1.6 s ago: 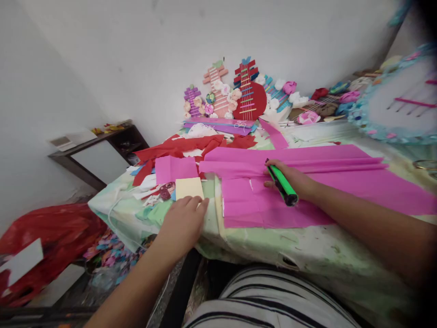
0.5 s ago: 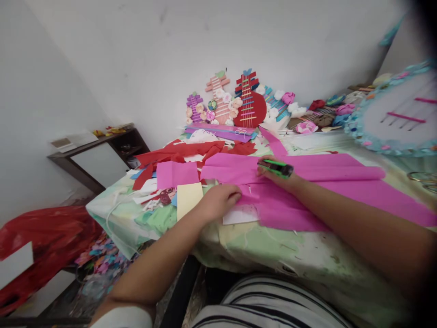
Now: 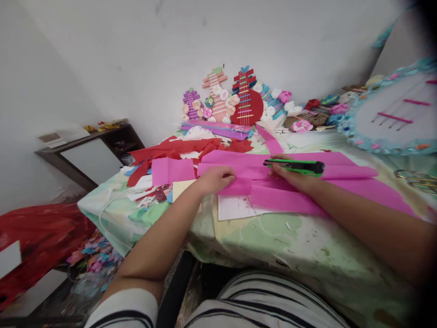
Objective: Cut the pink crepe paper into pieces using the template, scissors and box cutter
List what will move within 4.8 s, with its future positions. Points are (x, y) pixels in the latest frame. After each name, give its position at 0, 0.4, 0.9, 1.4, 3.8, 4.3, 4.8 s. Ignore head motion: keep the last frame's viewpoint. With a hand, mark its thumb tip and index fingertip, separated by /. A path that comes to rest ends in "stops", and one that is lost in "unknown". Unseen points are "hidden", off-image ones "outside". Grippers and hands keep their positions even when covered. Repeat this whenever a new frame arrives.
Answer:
green box cutter: (297, 166) (272, 196) (267, 203) (266, 204) hidden outside hidden
gold-handled scissors: (418, 179) (418, 179) (418, 179) (418, 179) (423, 182) (393, 165) (327, 128)
large pink crepe paper sheet: (300, 191) (309, 181) (310, 182) (310, 181) (306, 189) (300, 189) (307, 191)
left hand: (233, 177)/(234, 182) (234, 180)/(234, 185) (236, 183)/(235, 186) (244, 196)/(242, 201) (232, 181)/(231, 181) (231, 216)/(237, 215) (262, 206)/(252, 183)
right hand: (273, 164)/(272, 157) (259, 194)/(259, 178) (262, 194)/(261, 182) (264, 195)/(260, 183) (423, 177)/(426, 177) unknown

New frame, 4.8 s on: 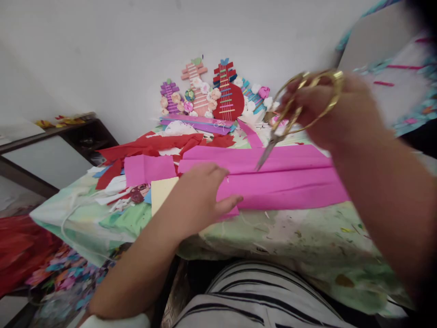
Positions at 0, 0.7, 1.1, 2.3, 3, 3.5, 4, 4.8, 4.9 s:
gold-handled scissors: (290, 117) (231, 156) (230, 158) hidden (256, 188) (264, 177) (261, 185) (258, 194) (259, 194)
large pink crepe paper sheet: (280, 180) (279, 172) (282, 169) (281, 173) (279, 170) (277, 186) (274, 180) (279, 173) (279, 174)
left hand: (240, 198)/(231, 176) (217, 201)/(218, 204) (214, 200)/(216, 200) (211, 192)/(212, 193) (208, 160)/(208, 166) (209, 151)/(209, 153) (207, 153)/(207, 154) (210, 165)/(204, 166) (208, 165)/(203, 166)
right hand: (298, 100)/(295, 95) (241, 122)/(233, 143) (233, 130)/(230, 147) unknown

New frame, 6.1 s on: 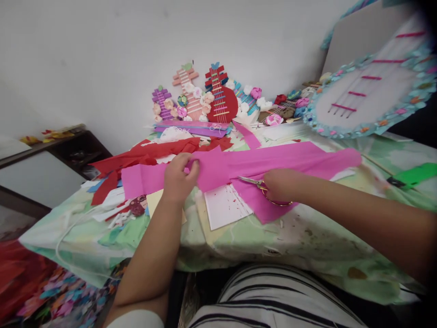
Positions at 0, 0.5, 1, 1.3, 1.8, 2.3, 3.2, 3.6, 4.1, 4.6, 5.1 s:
gold-handled scissors: (262, 187) (256, 184) (255, 186) (256, 184) (251, 184) (248, 184) (251, 181) (254, 173) (247, 178) (245, 176) (243, 176)
large pink crepe paper sheet: (283, 166) (283, 165) (278, 165) (277, 163) (277, 163) (275, 161) (270, 159) (271, 188) (274, 188) (278, 186) (278, 185)
left hand: (195, 162)/(197, 164) (195, 161)/(196, 163) (194, 160)/(196, 164) (193, 160)/(195, 164) (193, 160)/(195, 163) (193, 159)/(194, 162) (189, 158)/(191, 161) (188, 156)/(190, 158) (191, 156)/(191, 161) (201, 159)/(202, 162) (199, 159)/(201, 163)
right hand: (270, 194)/(274, 194) (257, 189)/(267, 185) (258, 192)/(267, 191) (258, 191)/(269, 189) (252, 193)/(264, 189) (248, 195)/(261, 187) (252, 192)/(264, 185) (254, 183)/(269, 176) (248, 185)/(258, 178) (246, 183)/(256, 178) (245, 182)/(254, 177)

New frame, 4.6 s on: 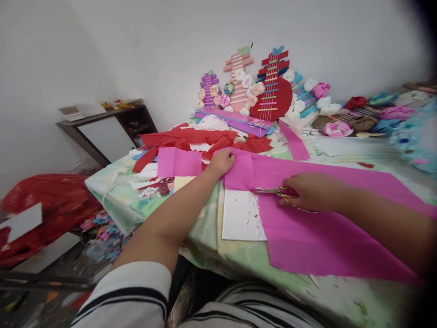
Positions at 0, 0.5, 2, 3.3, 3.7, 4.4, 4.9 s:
large pink crepe paper sheet: (321, 217) (321, 217) (318, 220) (314, 225) (314, 227) (306, 220) (308, 220)
small pink crepe paper piece: (240, 171) (239, 171) (238, 163) (238, 161) stops
left hand: (233, 156)/(233, 159) (231, 156)/(232, 160) (229, 144)/(227, 149) (228, 142)/(226, 149) (229, 142)/(227, 148) (226, 141)/(226, 147) (226, 140)/(227, 144)

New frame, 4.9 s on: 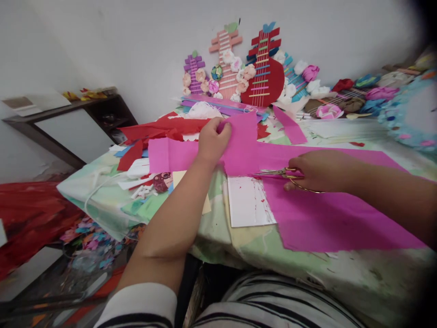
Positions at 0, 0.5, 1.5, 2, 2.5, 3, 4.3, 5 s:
gold-handled scissors: (285, 173) (270, 176) (269, 177) (258, 175) (253, 174) (253, 175) hidden hidden
large pink crepe paper sheet: (321, 200) (318, 200) (317, 200) (315, 200) (312, 200) (312, 200) (329, 194) (329, 194)
small pink crepe paper piece: (241, 145) (240, 142) (240, 140) (240, 138) (236, 138) (237, 137) (224, 113) (237, 124)
left hand: (228, 125)/(228, 130) (226, 124)/(227, 128) (226, 121)/(225, 127) (224, 117)/(223, 124) (223, 116)/(222, 123) (222, 116)/(222, 123) (210, 110)/(213, 107) unknown
right hand: (285, 185)/(302, 179) (267, 187)/(282, 180) (267, 186)/(285, 181) (256, 185)/(272, 179) (251, 188)/(265, 176) (252, 187)/(266, 180) unknown

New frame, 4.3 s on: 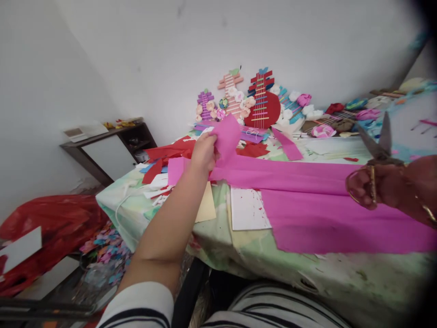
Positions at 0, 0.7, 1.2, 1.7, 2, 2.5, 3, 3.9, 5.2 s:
gold-handled scissors: hidden hidden (334, 191) (308, 198) (295, 190) (261, 177) (265, 176) (293, 191) (283, 188)
small pink crepe paper piece: (227, 138) (239, 145) (245, 149) stops

